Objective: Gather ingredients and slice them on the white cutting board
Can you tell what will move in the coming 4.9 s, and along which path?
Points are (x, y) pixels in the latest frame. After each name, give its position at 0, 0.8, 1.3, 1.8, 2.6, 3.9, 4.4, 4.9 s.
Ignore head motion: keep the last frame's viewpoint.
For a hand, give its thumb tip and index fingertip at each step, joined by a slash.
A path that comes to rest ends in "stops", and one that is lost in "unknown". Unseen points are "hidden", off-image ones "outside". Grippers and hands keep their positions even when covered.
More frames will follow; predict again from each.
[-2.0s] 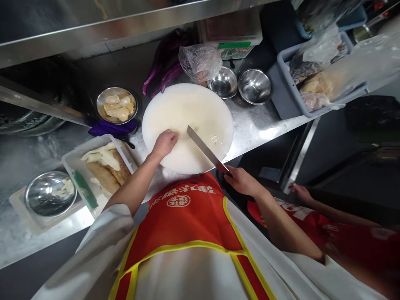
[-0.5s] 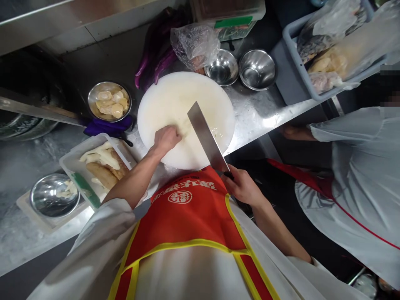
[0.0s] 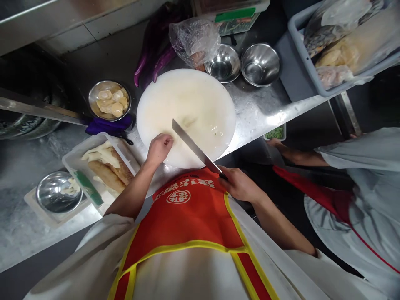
black-handled cleaver: (197, 150) (181, 143) (201, 135) (214, 145) (219, 139) (213, 148) (173, 157) (75, 205)
small white food piece: (172, 140) (178, 138) (178, 134) (184, 130) (193, 124) (199, 112) (159, 140) (67, 191)
left hand: (171, 141)/(173, 141) (180, 146)/(181, 148) (174, 140)/(178, 136) (174, 141)/(179, 141) (135, 141)/(132, 141) (203, 105)/(205, 97) (156, 133)/(158, 123) (46, 194)/(48, 193)
right hand: (218, 178)/(210, 174) (205, 162)/(198, 156) (219, 161)/(212, 160) (221, 168)/(223, 173) (222, 161)/(225, 164) (278, 104)/(259, 105) (178, 182)/(185, 189) (89, 224)/(94, 223)

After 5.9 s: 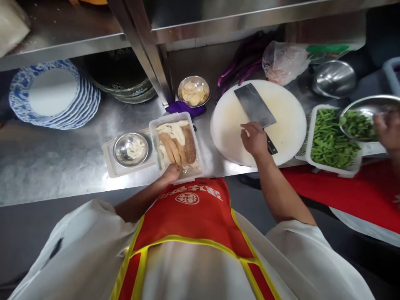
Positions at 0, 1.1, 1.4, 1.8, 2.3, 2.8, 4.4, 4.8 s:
black-handled cleaver: (258, 110) (258, 110) (258, 110) (258, 110) (258, 110) (257, 109) (269, 131) (270, 139)
white food strip: hidden (200, 155) (228, 141) (240, 133) (243, 132) (240, 135) (244, 138) (246, 140)
left hand: (182, 171)/(180, 170) (202, 158)/(201, 147) (223, 138)/(226, 139) (236, 136)/(239, 134) (240, 130)/(243, 134) (243, 142)/(246, 138) (248, 147)/(247, 142) (248, 148)/(251, 145)
right hand: (242, 131)/(238, 126) (202, 153)/(201, 152) (232, 138)/(229, 137) (245, 137)/(238, 134) (248, 140)/(238, 136) (266, 140)/(262, 128) (286, 156)/(271, 152) (294, 165)/(277, 160)

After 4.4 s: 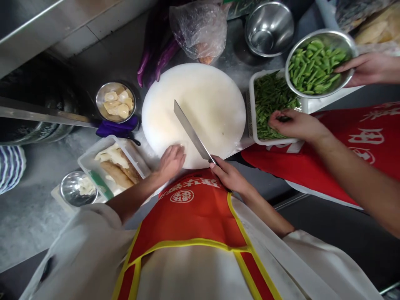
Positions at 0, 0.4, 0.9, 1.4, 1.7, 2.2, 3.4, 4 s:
black-handled cleaver: (194, 137) (194, 147) (192, 151) (177, 141) (179, 144) (189, 155) (180, 140) (217, 128)
left hand: (185, 156)/(186, 148) (187, 155)/(190, 150) (186, 156)/(187, 157) (187, 155)/(188, 157) (186, 155)/(187, 157) (184, 157)/(185, 160) (181, 157)/(187, 154) (179, 150)/(182, 146)
right hand: (210, 164)/(204, 157) (218, 174)/(210, 164) (219, 175)/(212, 168) (202, 162)/(197, 158) (202, 165)/(198, 161) (215, 179)/(206, 171) (201, 160)/(198, 164) (231, 152)/(230, 166)

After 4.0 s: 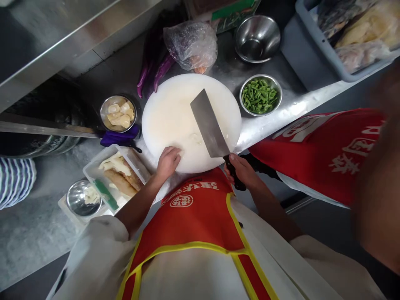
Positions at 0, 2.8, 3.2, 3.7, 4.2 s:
black-handled cleaver: (212, 132) (161, 156) (164, 154) (164, 155) (159, 142)
left hand: (178, 155)/(181, 151) (136, 211)/(137, 210) (116, 215)/(122, 204) (111, 203)/(109, 199) (100, 209)/(99, 200)
right hand: (227, 154)/(228, 168) (167, 185)/(175, 184) (170, 184)/(178, 183) (170, 184)/(178, 183) (169, 170)/(175, 157)

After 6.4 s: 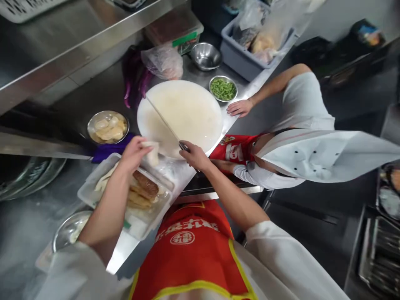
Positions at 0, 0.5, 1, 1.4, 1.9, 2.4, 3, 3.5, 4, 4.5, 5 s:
black-handled cleaver: (166, 123) (178, 130) (159, 132) (154, 135) (156, 137) (154, 126) (184, 117) stops
clear plastic food container: (130, 196) (130, 196) (130, 196) (130, 196) (130, 196) (130, 196) (130, 196) (130, 192) (128, 194) (135, 229) (183, 276)
steel bowl with white slices: (72, 232) (72, 232) (72, 232) (72, 232) (72, 232) (72, 232) (72, 232) (72, 232) (72, 232) (72, 232) (97, 258)
clear plastic lid: (59, 248) (59, 248) (59, 248) (59, 248) (59, 248) (59, 248) (59, 248) (59, 248) (59, 248) (61, 258) (82, 275)
thick white food piece: (151, 152) (153, 135) (151, 127) (149, 129) (150, 127) (152, 129) (113, 194) (70, 266) (87, 281) (68, 278) (47, 274)
left hand: (153, 148)/(145, 143) (158, 135)/(157, 131) (155, 137)/(155, 136) (155, 136)/(152, 138) (152, 136)/(152, 136) (153, 135)/(154, 128) (158, 134)/(160, 135) (78, 243)/(74, 239) (80, 264)/(86, 262) (38, 260)/(34, 251) (74, 259)/(76, 255)
right hand: (181, 151)/(179, 143) (184, 154)/(184, 149) (171, 164)/(168, 155) (166, 170)/(164, 161) (165, 172)/(164, 162) (161, 152)/(160, 146) (190, 142)/(187, 133) (161, 201)/(164, 196) (159, 209)/(158, 197) (157, 263)/(164, 237) unknown

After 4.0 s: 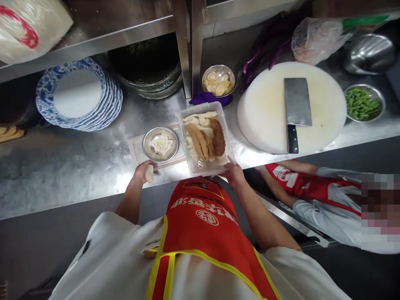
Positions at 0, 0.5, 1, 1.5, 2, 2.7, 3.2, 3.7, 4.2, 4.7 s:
clear plastic food container: (207, 139) (198, 165) (211, 227) outside outside hidden hidden outside hidden hidden
steel bowl with white slices: (160, 144) (160, 144) (165, 164) (202, 218) (301, 277) outside outside outside outside outside
clear plastic lid: (156, 148) (147, 148) (158, 166) (199, 220) (309, 280) (388, 297) (399, 265) outside outside outside
thick white food piece: (150, 173) (143, 162) (136, 151) (182, 189) (286, 241) (326, 281) (340, 269) (345, 247) (396, 233) outside
left hand: (152, 160)/(153, 162) (131, 141)/(130, 134) (149, 155)/(150, 154) (191, 193)/(192, 192) (293, 250)/(292, 247) (350, 289)/(345, 278) (359, 275)/(356, 264) (367, 251)/(364, 246) outside outside
right hand: (224, 166)/(224, 158) (203, 200)/(210, 188) unknown

